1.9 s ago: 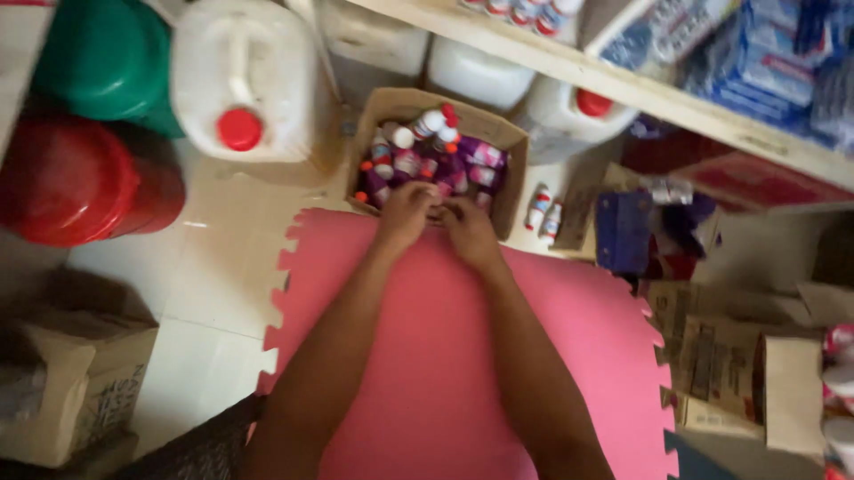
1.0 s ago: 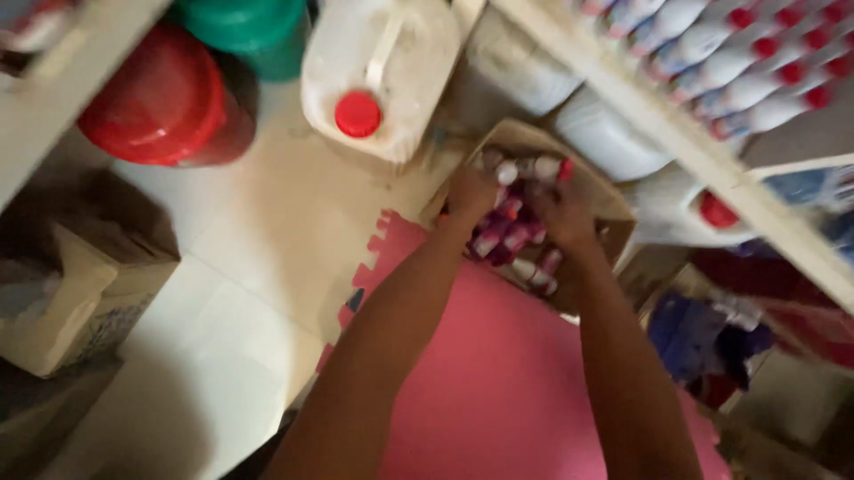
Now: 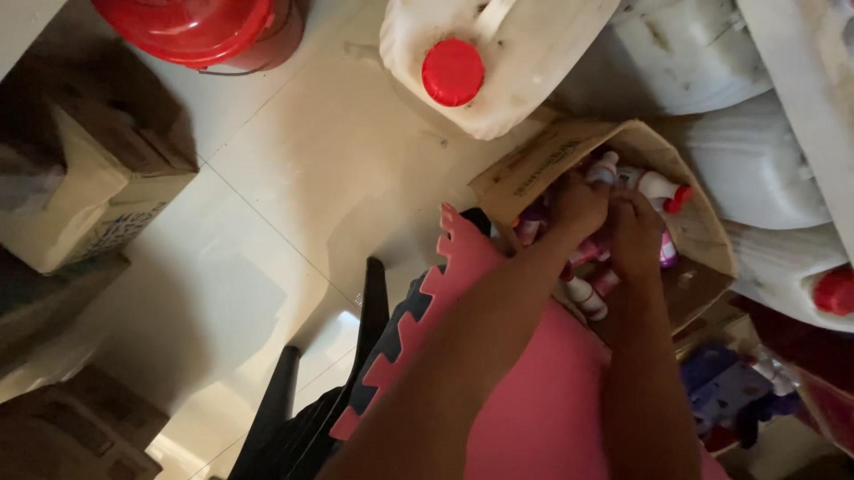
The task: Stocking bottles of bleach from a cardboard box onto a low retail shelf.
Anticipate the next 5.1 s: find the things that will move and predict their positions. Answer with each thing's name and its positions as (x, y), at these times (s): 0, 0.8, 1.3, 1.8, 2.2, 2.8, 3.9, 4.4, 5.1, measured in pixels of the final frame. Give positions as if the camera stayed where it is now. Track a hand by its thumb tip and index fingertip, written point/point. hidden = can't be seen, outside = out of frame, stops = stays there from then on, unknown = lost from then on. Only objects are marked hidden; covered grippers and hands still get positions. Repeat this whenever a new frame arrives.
small white bleach bottle with red cap: (602, 175) (700, 251) (671, 278) (726, 265) outside outside outside outside outside
left hand: (608, 177)/(576, 159) (666, 253)/(671, 234) (635, 281)/(648, 260) (676, 259)/(691, 234) outside outside outside outside (625, 244)/(626, 237)
right hand: (625, 200)/(613, 195) (698, 285)/(705, 248) (659, 303)/(665, 274) (711, 293)/(735, 259) outside outside outside outside (625, 263)/(627, 249)

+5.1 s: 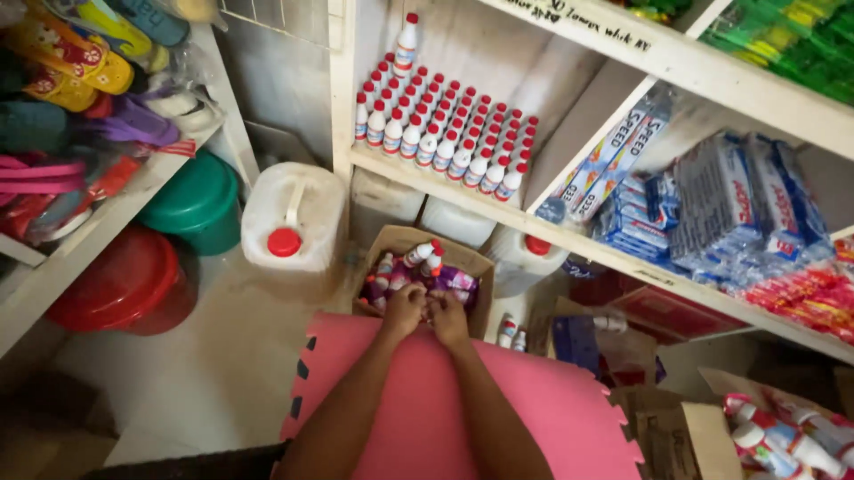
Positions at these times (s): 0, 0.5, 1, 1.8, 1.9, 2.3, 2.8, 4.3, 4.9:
small white bleach bottle with red cap: (419, 253) (419, 253) (421, 240) (418, 252) (422, 255) (419, 259) (423, 254) (408, 193) (392, 68)
left hand: (423, 290)/(424, 288) (420, 293)/(418, 296) (413, 250)/(409, 252) (418, 266)/(414, 252) (418, 268)/(414, 255) (424, 273)/(414, 256) (422, 258)/(423, 262) (400, 212)/(397, 201) (378, 96)/(379, 68)
right hand: (431, 300)/(429, 293) (424, 305)/(427, 303) (431, 270)/(431, 271) (427, 267)/(426, 249) (426, 272)/(422, 257) (429, 270)/(427, 262) (426, 271)/(426, 260) (409, 212)/(412, 189) (393, 86)/(399, 69)

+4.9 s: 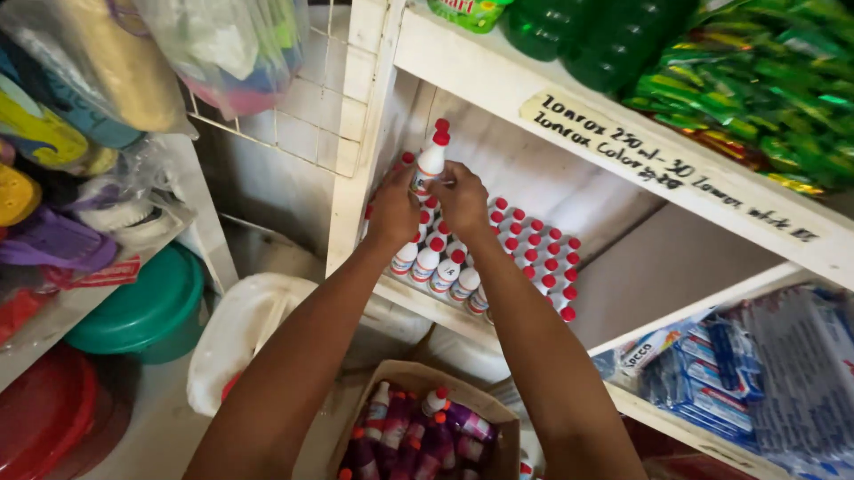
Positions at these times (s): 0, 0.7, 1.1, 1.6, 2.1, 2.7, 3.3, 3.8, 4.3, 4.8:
small white bleach bottle with red cap: (430, 165) (425, 158) (425, 155) (426, 152) (435, 146) stops
small white bleach bottle with red cap: (434, 403) (434, 403) (434, 403) (434, 403) (434, 403) (434, 403) (434, 403) (434, 403) (456, 391) (458, 410)
left hand: (408, 192)/(413, 161) (403, 186)/(410, 154) (403, 185)/(409, 156) (406, 186)/(407, 146) (463, 327)/(466, 323) (424, 417)/(425, 423) (422, 380)/(417, 377) (433, 374)/(431, 364) (446, 392)/(437, 374) (449, 390)/(433, 389)
right hand: (428, 185)/(436, 165) (423, 176)/(431, 160) (425, 174)/(432, 154) (435, 173)/(445, 156) (474, 356)/(466, 349) (460, 452)/(452, 458) (465, 418)/(460, 419) (466, 388)/(471, 371) (454, 395)/(460, 381) (457, 393)/(459, 402)

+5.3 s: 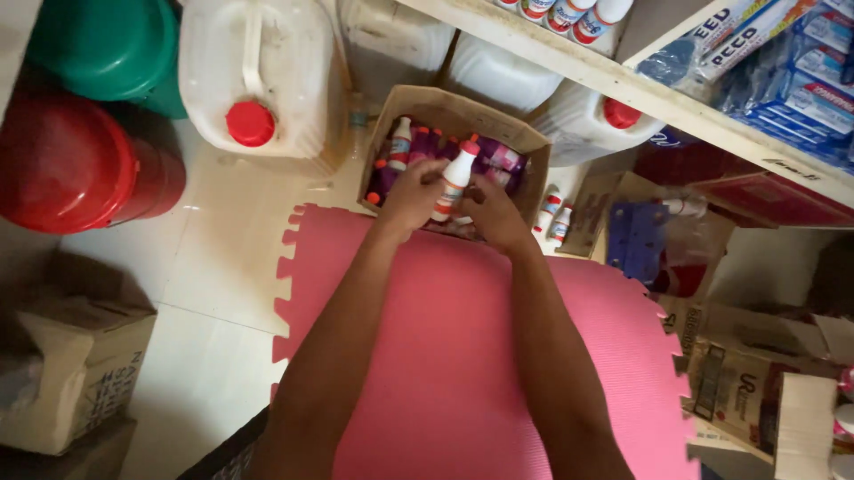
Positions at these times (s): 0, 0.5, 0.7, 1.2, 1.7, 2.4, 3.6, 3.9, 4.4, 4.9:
small white bleach bottle with red cap: (455, 180) (440, 154) (442, 154) (427, 81) outside outside stops
left hand: (447, 183)/(447, 167) (431, 169)/(435, 160) (431, 170)/(433, 160) (418, 98)/(414, 81) outside outside outside (440, 180)/(440, 179) (451, 196)/(458, 197) (442, 176)/(440, 190)
right hand: (455, 203)/(452, 184) (447, 181)/(444, 160) (452, 184)/(446, 156) (439, 118)/(438, 78) outside outside outside (468, 167)/(472, 158) (495, 206)/(496, 205) (482, 197)/(475, 194)

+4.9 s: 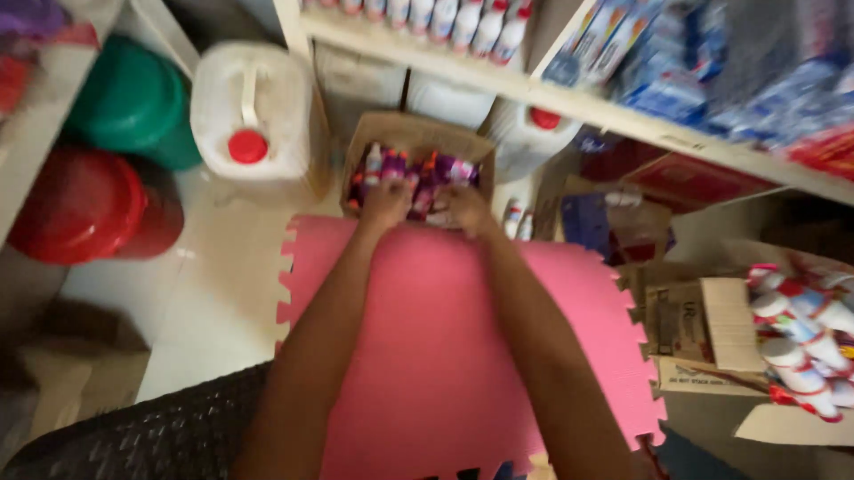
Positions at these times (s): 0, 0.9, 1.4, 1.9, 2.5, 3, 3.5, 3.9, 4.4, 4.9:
small white bleach bottle with red cap: hidden (439, 227) (437, 201) (435, 171) (425, 163) (400, 182) (399, 187) (399, 193) (354, 3) outside
left hand: (408, 180)/(408, 193) (431, 234)/(428, 225) (435, 223)/(430, 215) (432, 187)/(425, 181) (421, 169)/(427, 172) (401, 201)/(399, 184) (396, 208)/(397, 191) (393, 204)/(361, 166) (350, 42)/(334, 31) outside
right hand: (443, 195)/(437, 194) (445, 232)/(438, 229) (440, 209)/(440, 206) (444, 178)/(437, 174) (432, 177)/(430, 160) (405, 194)/(401, 173) (409, 205)/(408, 185) (408, 214)/(402, 194) (373, 46)/(372, 9) outside

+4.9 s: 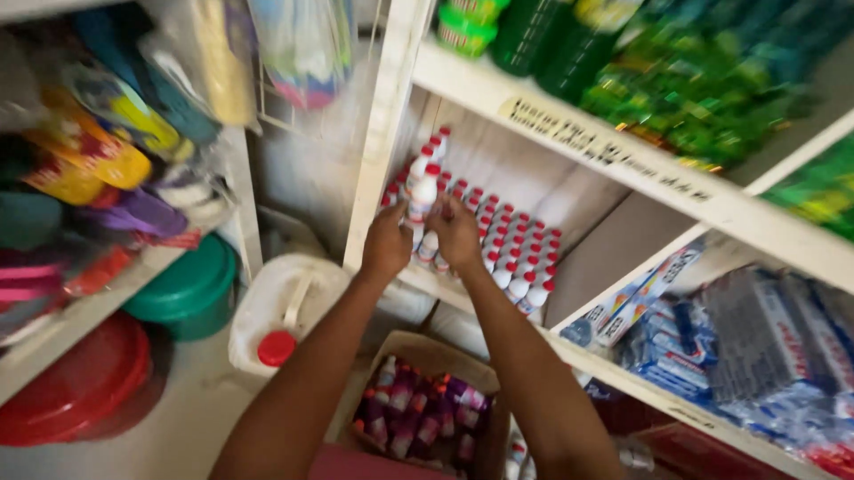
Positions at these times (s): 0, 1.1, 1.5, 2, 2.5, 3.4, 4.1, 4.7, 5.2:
small white bleach bottle with red cap: (386, 377) (386, 377) (386, 377) (386, 377) (386, 377) (386, 377) (393, 363) (394, 377) (412, 362)
left hand: (406, 226)/(405, 199) (402, 218)/(398, 182) (404, 221)/(398, 182) (413, 287)/(403, 265) (418, 460)/(418, 452) (417, 363)/(415, 368) (396, 377)/(391, 371) (397, 376)/(382, 366) (409, 359)/(412, 354)
right hand: (427, 218)/(431, 200) (418, 200)/(422, 184) (418, 198)/(422, 185) (452, 287)/(449, 304) (435, 457)/(437, 451) (433, 413)/(433, 401) (412, 385)/(408, 373) (403, 386)/(403, 381) (426, 365)/(421, 360)

